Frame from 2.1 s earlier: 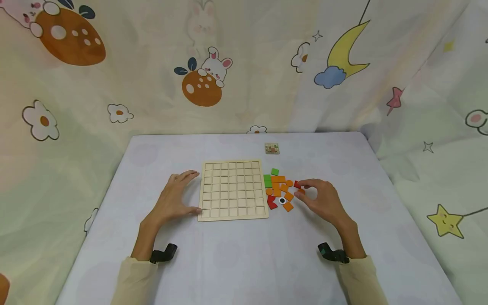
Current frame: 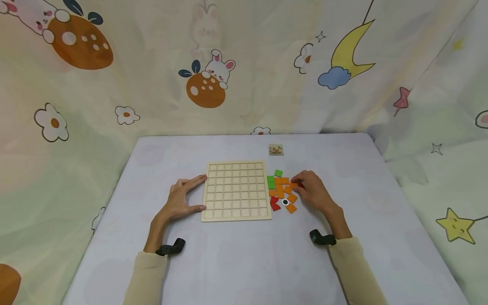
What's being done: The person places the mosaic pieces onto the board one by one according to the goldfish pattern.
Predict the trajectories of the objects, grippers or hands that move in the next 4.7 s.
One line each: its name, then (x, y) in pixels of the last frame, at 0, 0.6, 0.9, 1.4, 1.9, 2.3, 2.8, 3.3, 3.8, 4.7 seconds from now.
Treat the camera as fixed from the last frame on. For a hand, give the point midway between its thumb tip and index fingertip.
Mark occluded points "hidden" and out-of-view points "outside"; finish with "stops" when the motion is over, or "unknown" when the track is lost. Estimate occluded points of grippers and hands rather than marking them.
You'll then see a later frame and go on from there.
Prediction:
orange round mosaic piece: (294, 186) (294, 184) (293, 183) (293, 183) (289, 183) (287, 183) (282, 183) (278, 184) (274, 186) (259, 188)
right hand: (295, 186) (295, 185) (296, 184) (295, 184) (292, 184) (290, 183) (285, 184) (279, 186) (275, 187) (261, 190)

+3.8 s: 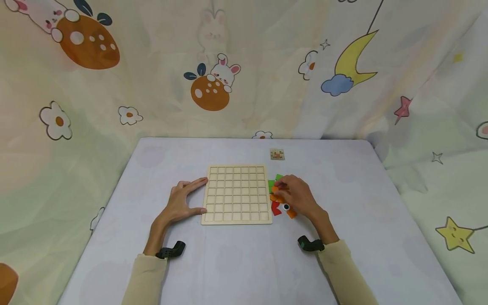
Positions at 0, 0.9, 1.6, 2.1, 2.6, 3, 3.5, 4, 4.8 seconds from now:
orange round mosaic piece: (275, 190) (261, 192) (255, 193) (248, 194) (243, 195) (238, 196) (229, 198) (221, 198) (215, 199)
right hand: (276, 191) (262, 193) (255, 195) (249, 195) (243, 196) (239, 196) (228, 199) (220, 199) (214, 201)

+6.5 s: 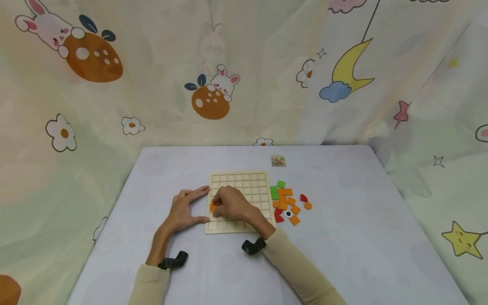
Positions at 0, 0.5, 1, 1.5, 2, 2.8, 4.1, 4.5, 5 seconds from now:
orange round mosaic piece: (308, 206) (308, 206) (308, 206) hidden hidden (309, 206) (307, 204) (303, 203) (296, 201)
right hand: (213, 210) (219, 204) (237, 201) (265, 200) (294, 201) (312, 207) (309, 206) (305, 205) (298, 203)

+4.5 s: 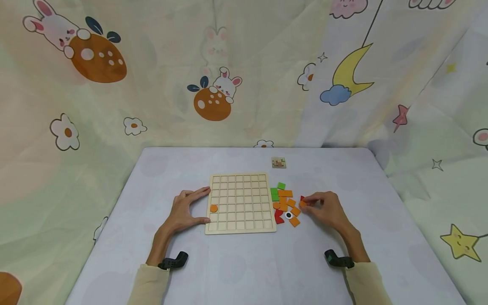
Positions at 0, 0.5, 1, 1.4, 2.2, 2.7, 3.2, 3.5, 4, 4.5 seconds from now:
orange round mosaic piece: (303, 204) (296, 203) (291, 202) (284, 201) (274, 201) (268, 199) (262, 199) (258, 199) (249, 198) (244, 198)
right hand: (305, 206) (298, 204) (292, 202) (287, 203) (276, 202) (268, 201) (262, 201) (258, 200) (249, 199) (244, 200)

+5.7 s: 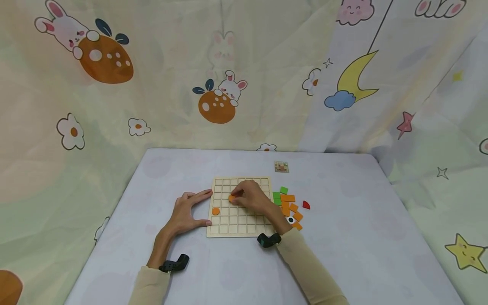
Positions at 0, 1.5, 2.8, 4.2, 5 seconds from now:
orange round mosaic piece: (232, 198) (218, 196) stops
right hand: (232, 199) (218, 196) (217, 196) (255, 194) (269, 197)

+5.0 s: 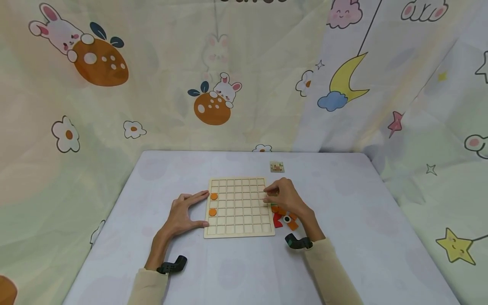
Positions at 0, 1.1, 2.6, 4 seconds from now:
orange square mosaic piece: (274, 209) (274, 209) (275, 209) (266, 204)
right hand: (265, 197) (274, 208) (277, 212) (268, 206)

